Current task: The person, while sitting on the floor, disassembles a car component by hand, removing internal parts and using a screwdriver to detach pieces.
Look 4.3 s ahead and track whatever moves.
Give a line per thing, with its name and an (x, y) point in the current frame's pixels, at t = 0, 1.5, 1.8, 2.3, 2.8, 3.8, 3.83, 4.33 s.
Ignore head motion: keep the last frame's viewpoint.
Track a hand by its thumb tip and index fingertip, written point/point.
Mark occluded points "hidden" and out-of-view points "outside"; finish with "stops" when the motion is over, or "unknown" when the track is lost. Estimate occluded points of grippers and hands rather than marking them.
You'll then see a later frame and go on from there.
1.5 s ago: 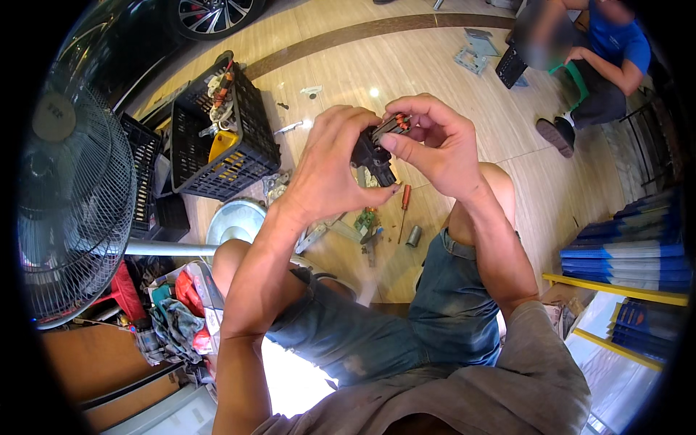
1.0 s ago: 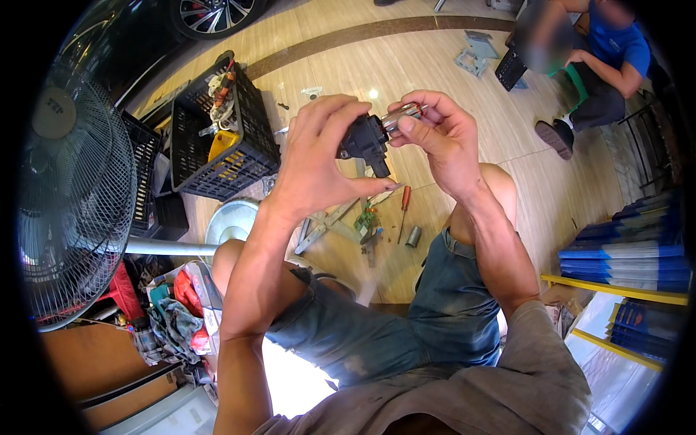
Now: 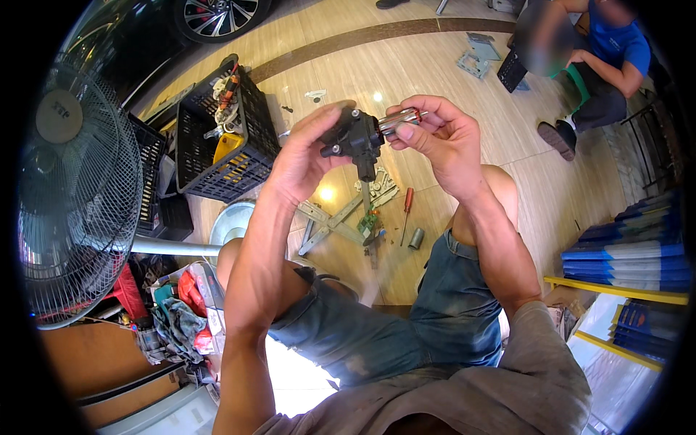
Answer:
black gear motor with exposed metal rotor: (363, 135) (368, 117) (366, 117) (368, 118) (363, 115) (359, 134) (359, 134) (361, 143)
left hand: (327, 104)/(355, 109) (364, 136)/(367, 124) (360, 136)/(364, 123) (362, 137)/(364, 123) (358, 132)/(361, 121) (340, 131)/(361, 134) (341, 130)/(361, 133) (349, 138)/(366, 136)
right hand: (403, 125)/(402, 104) (415, 109)/(411, 88) (424, 109)/(421, 81) (423, 107)/(417, 90) (419, 118)/(414, 92) (403, 132)/(410, 128) (403, 132)/(409, 129) (401, 129)/(407, 135)

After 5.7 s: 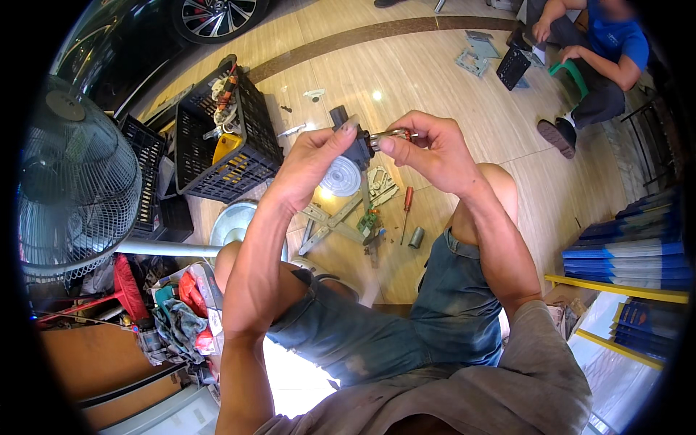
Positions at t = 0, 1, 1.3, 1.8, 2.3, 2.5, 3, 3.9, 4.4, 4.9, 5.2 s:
black gear motor with exposed metal rotor: (358, 150) (357, 148) (357, 149) (358, 150) (359, 152) (349, 150) (344, 148) (346, 146) (334, 151) (343, 152) (347, 152)
right hand: (383, 145)/(387, 142) (388, 150)/(384, 129) (386, 148)/(384, 132) (384, 143)/(389, 145) (386, 133)/(398, 155) (376, 137)/(380, 133) (381, 146)/(378, 123) (381, 146)/(377, 123) (372, 150)/(368, 128) (378, 148)/(375, 143) (380, 142)/(384, 149)

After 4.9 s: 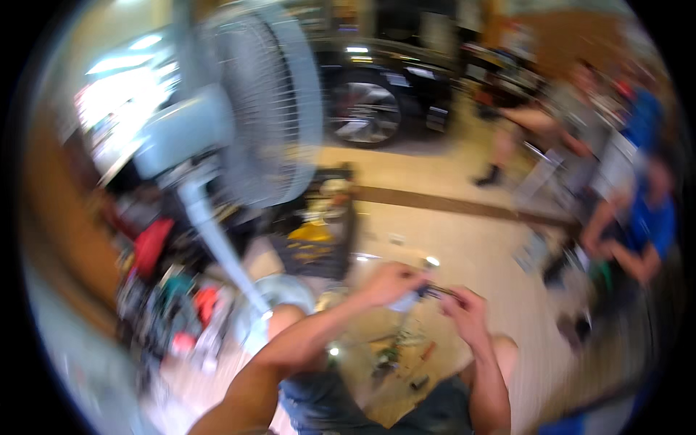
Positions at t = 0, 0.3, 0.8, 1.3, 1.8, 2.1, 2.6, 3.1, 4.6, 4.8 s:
black gear motor with exposed metal rotor: (420, 290) (424, 291) (396, 290) (403, 281) (413, 278) (429, 278) (421, 282) (438, 284) (428, 282) (429, 282)
left hand: (426, 276)/(416, 284) (432, 273)/(402, 290) (401, 272)/(371, 292) (406, 265)/(379, 286) (421, 263)/(394, 275) (432, 266)/(404, 279) (427, 254)/(410, 284) (444, 253)/(432, 284) (435, 250)/(419, 281) (435, 251)/(418, 282)
right hand: (444, 298)/(442, 294) (448, 294)/(446, 301) (415, 296)/(415, 284) (420, 278)/(419, 282) (424, 276)/(420, 279) (444, 277)/(437, 278) (448, 299)/(452, 283) (460, 300)/(466, 284) (451, 302)/(457, 285) (451, 300)/(456, 286)

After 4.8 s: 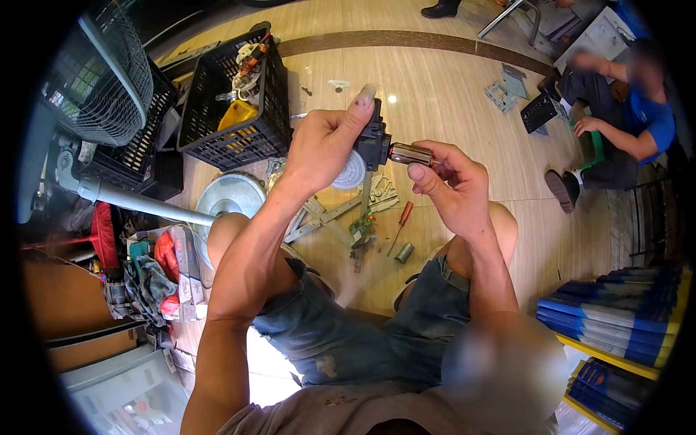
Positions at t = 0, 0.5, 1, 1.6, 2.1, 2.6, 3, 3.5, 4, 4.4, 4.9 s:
black gear motor with exposed metal rotor: (371, 147) (371, 150) (371, 146) (362, 151) (357, 149) (347, 153) (353, 152) stops
left hand: (368, 98)/(356, 147) (370, 102)/(364, 147) (368, 102)/(347, 146) (358, 108)/(331, 148) (357, 110)/(330, 145) (350, 115)/(326, 145) (353, 113)/(331, 143) (352, 112)/(326, 146) (353, 113)/(325, 149) (356, 115)/(334, 143) (360, 118)/(335, 145)
right hand: (411, 170)/(415, 145) (417, 162)/(418, 171) (412, 172)/(417, 144) (402, 161)/(400, 165) (394, 166)/(392, 148) (387, 170)/(384, 153) (390, 168)/(385, 152) (387, 167)/(383, 163) (390, 168)/(384, 164) (388, 171)/(385, 151) (391, 164)/(385, 170)

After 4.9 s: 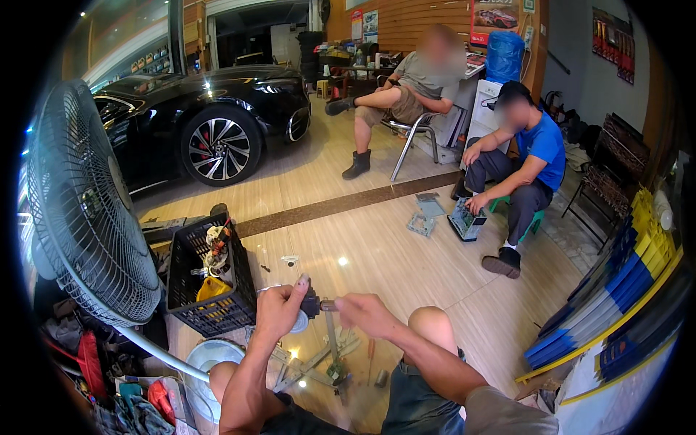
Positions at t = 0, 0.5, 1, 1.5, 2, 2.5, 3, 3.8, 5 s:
left hand: (306, 280)/(296, 302) (307, 281)/(298, 303) (309, 280)/(307, 300) (297, 268)/(310, 293) (298, 272)/(304, 296) (284, 274)/(286, 298) (281, 274)/(282, 297) (281, 271)/(281, 293) (282, 272)/(288, 285)
right hand: (335, 306)/(334, 312) (333, 308)/(331, 309) (328, 310)/(330, 315) (333, 301)/(332, 306) (328, 301)/(328, 309) (323, 312)/(322, 308) (330, 305)/(327, 308) (341, 293)/(328, 303) (330, 301)/(324, 302)

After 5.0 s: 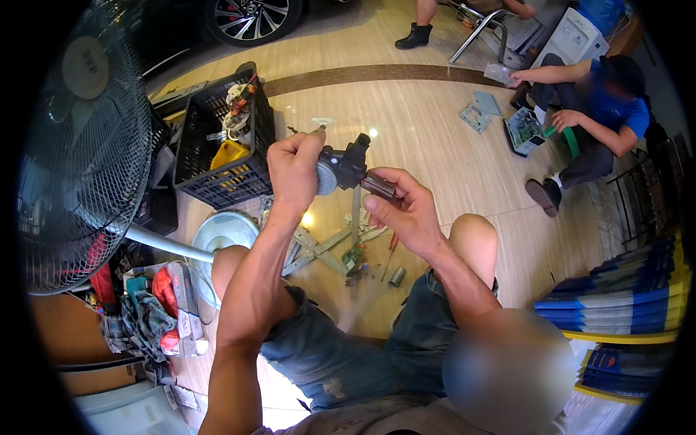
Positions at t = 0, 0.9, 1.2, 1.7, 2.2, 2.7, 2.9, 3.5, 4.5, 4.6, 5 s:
black gear motor with exposed metal rotor: (347, 171) (347, 185) (349, 175) (349, 171) (344, 174) (332, 171) stops
left hand: (316, 136)/(321, 153) (311, 130)/(331, 153) (309, 120)/(339, 126) (327, 129)/(344, 121) (331, 135)/(341, 125) (316, 132)/(325, 127) (312, 133)/(323, 127) (313, 128)/(324, 125) stops
right hand: (377, 185)/(366, 183) (373, 200)/(356, 203) (367, 197)/(358, 189) (367, 196)/(371, 173) (363, 197)/(368, 172) (363, 197)/(365, 175) (362, 196)/(360, 182) (368, 191)/(361, 185) (361, 195)/(357, 187) (360, 197)/(357, 194) (360, 195)/(358, 188)

